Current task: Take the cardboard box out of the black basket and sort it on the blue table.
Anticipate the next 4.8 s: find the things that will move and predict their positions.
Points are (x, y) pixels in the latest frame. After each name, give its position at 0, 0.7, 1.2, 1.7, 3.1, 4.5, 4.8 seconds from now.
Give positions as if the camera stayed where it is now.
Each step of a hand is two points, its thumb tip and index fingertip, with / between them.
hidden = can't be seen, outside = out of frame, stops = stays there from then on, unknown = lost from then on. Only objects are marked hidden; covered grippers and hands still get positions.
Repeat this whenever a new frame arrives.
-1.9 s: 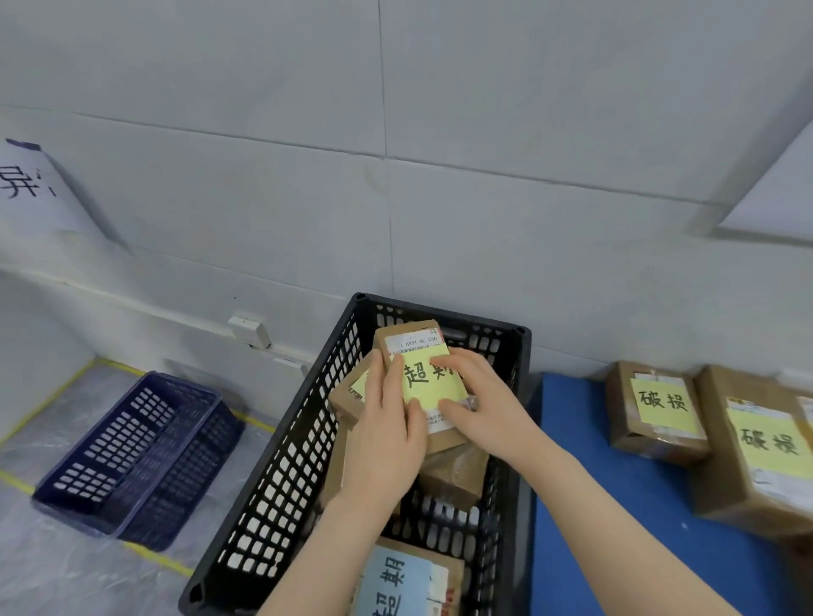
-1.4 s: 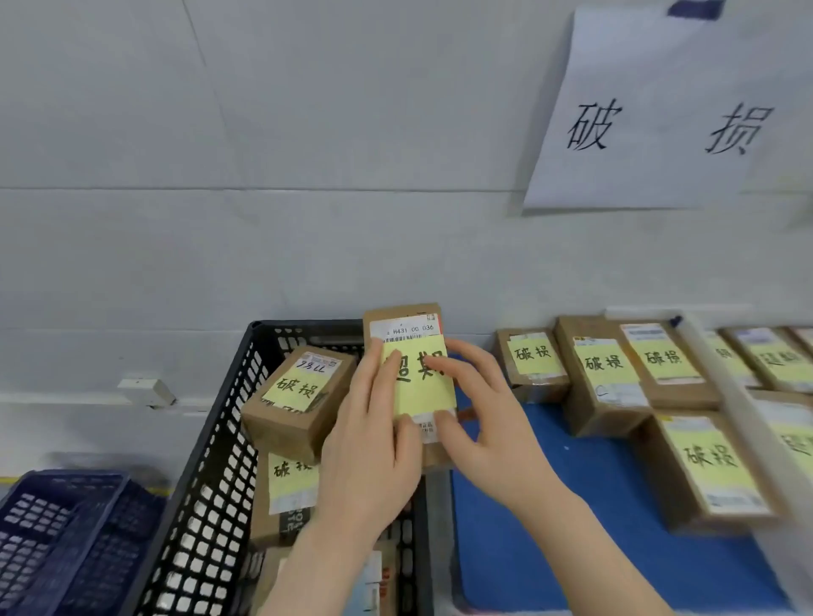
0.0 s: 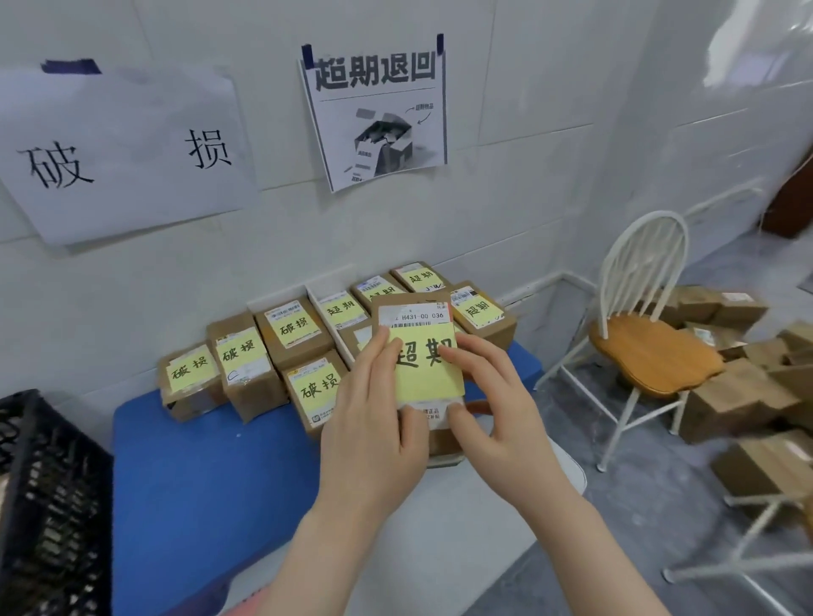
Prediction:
cardboard box with yellow 超期 note: (419, 371) (503, 331) (455, 308) (417, 291) (337, 278) stops
left hand: (408, 404)/(404, 333) (511, 350)/(490, 304) (463, 326)/(446, 285) (429, 303)/(410, 268) (332, 281)/(328, 263) (308, 311)/(282, 295) (287, 380)/(243, 366)
right hand: (454, 400)/(439, 349) (544, 343)/(519, 307) (489, 320)/(471, 286) (448, 301)/(430, 274) (353, 274)/(339, 263) (357, 290)/(336, 265) (317, 365)/(283, 344)

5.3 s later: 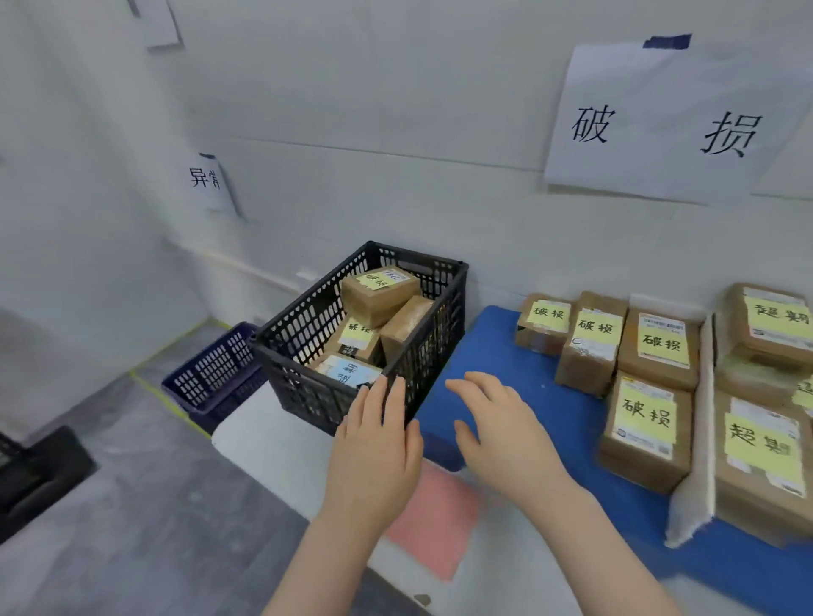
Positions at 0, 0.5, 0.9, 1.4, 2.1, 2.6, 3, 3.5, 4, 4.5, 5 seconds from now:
cardboard box marked 7786 with yellow 破损 note: (380, 292) (380, 292) (380, 292) (380, 292) (385, 292) (393, 310) (388, 299) (441, 263) (526, 348) (545, 426) (561, 417)
left hand: (413, 422)/(398, 378) (355, 366)/(350, 336) (341, 331)/(341, 311) (334, 297)/(342, 283) (356, 285)/(363, 275) (369, 291)/(378, 282) (361, 281)/(371, 266) (392, 252)/(410, 229) (488, 344)/(508, 309) (526, 419)/(539, 390) (548, 407)/(558, 379)
right hand: (459, 419)/(447, 376) (396, 358)/(389, 325) (376, 333)/(372, 308) (356, 307)/(362, 286) (374, 299)/(379, 284) (386, 296)/(391, 281) (373, 288)/(382, 271) (409, 257)/(420, 232) (511, 352)/(521, 323) (555, 435)/(556, 405) (588, 420)/(585, 400)

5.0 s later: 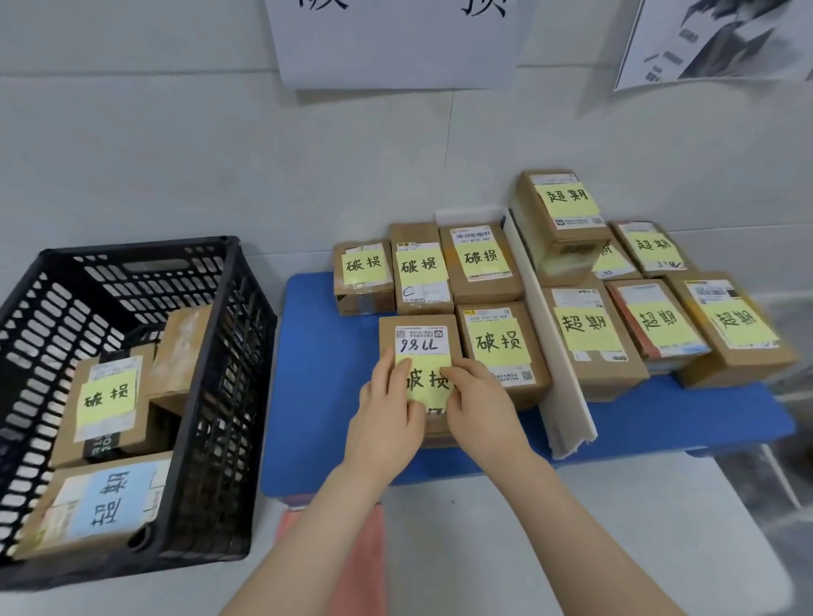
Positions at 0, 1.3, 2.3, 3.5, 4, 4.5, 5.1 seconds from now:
cardboard box marked 7786 with yellow 破损 note: (420, 376) (442, 375) stops
black-taped cardboard box with yellow 破损 note: (108, 406) (108, 406) (107, 391) (63, 242) (302, 309) (303, 335) (334, 353)
left hand: (412, 397)/(408, 354) (107, 474)/(95, 432) (90, 424)/(90, 386) (16, 289)/(28, 229) (282, 357)/(281, 305) (283, 375)/(285, 329) (322, 380)/(322, 340)
right hand: (456, 388)/(442, 363) (176, 430)/(141, 407) (115, 430)/(122, 387) (89, 311)/(77, 248) (329, 362)/(318, 309) (326, 384)/(316, 336) (347, 384)/(342, 367)

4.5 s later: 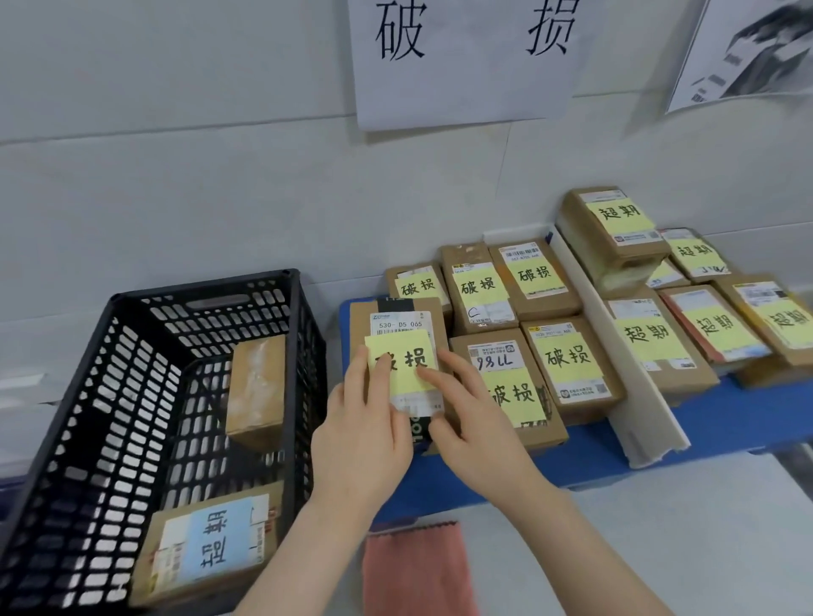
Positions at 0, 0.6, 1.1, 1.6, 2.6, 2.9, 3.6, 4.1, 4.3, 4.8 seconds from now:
clear-taped cardboard box with yellow 破损 note: (258, 390) (258, 390) (258, 390) (258, 390) (252, 388) (254, 388) (218, 404) (192, 390) (164, 359) (326, 330)
left hand: (395, 408)/(384, 361) (408, 406)/(401, 367) (409, 387)/(406, 349) (352, 375)/(351, 337) (156, 485)/(150, 446) (176, 430)/(181, 396) (190, 424)/(182, 387) (168, 417)/(176, 380) (138, 391)/(149, 352) (309, 396)/(308, 334)
right hand: (436, 413)/(418, 367) (433, 408)/(422, 391) (439, 386)/(432, 361) (481, 380)/(459, 348) (251, 411)/(247, 388) (242, 408)/(257, 375) (234, 422)/(231, 390) (201, 418)/(202, 386) (182, 391)/(180, 357) (378, 396)/(360, 350)

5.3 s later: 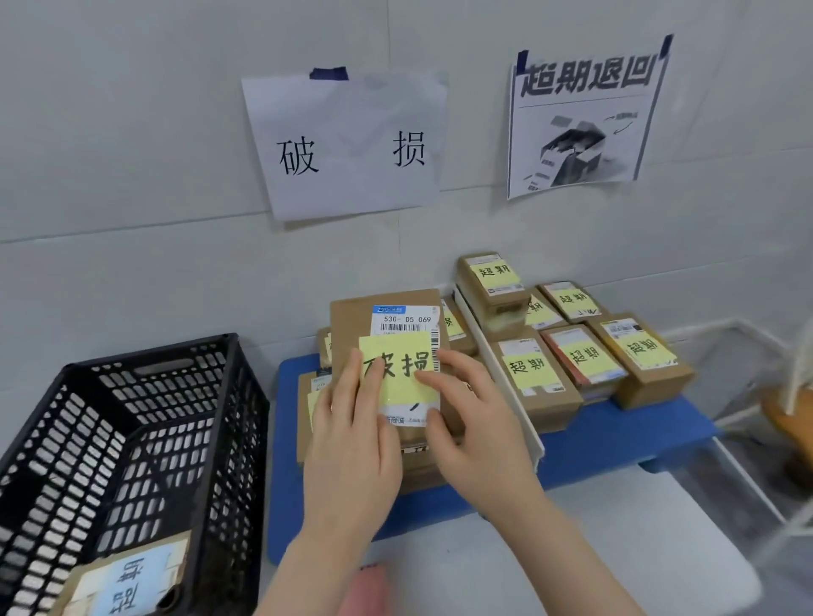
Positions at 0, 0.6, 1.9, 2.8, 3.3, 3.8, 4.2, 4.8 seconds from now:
clear-taped cardboard box with yellow 破损 note: (391, 366) (405, 313) (431, 291) (436, 296) stops
cardboard box with blue 超期 note: (127, 582) (127, 582) (127, 582) (127, 582) (127, 582) (127, 582) (127, 582) (115, 593)
left hand: (381, 413)/(380, 362) (394, 356)/(398, 311) (426, 304)/(422, 281) (419, 307)/(423, 287) (354, 365)/(334, 327) (183, 519)/(163, 471) outside outside/(37, 600)
right hand: (432, 407)/(419, 371) (439, 351)/(429, 319) (460, 303)/(443, 288) (464, 306)/(448, 289) (416, 323)/(395, 304) (234, 453)/(216, 430) (146, 545)/(133, 514) (141, 568)/(97, 576)

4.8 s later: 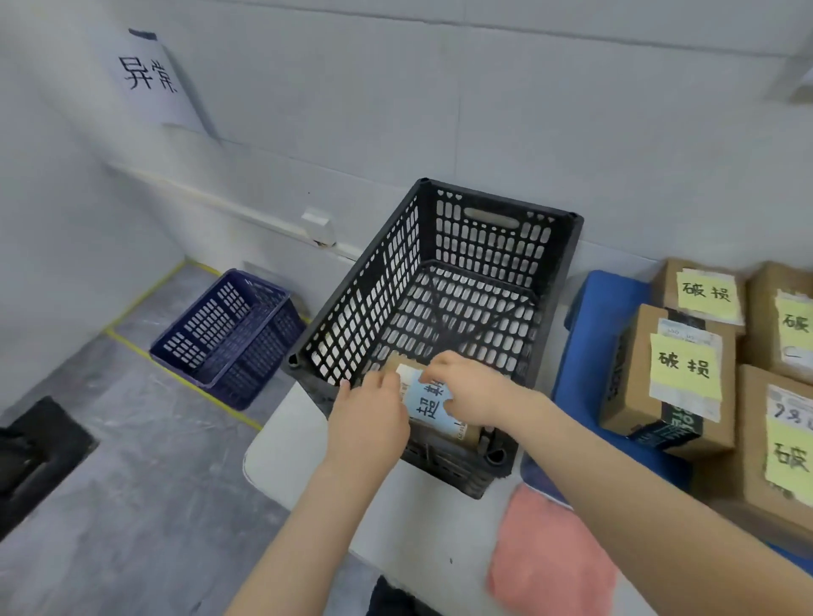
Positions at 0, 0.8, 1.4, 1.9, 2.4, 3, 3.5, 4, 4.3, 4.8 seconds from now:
cardboard box with blue 超期 note: (429, 400) (431, 385) (429, 364) (435, 331) (624, 201) outside hidden hidden hidden outside
left hand: (392, 396)/(392, 371) (427, 382)/(415, 354) (431, 353)/(429, 327) (423, 323)/(432, 293) (582, 214)/(627, 137) outside unknown
right hand: (456, 398)/(421, 378) (443, 370)/(435, 338) (452, 360)/(441, 335) (453, 339)/(454, 302) (659, 252)/(688, 163) outside unknown

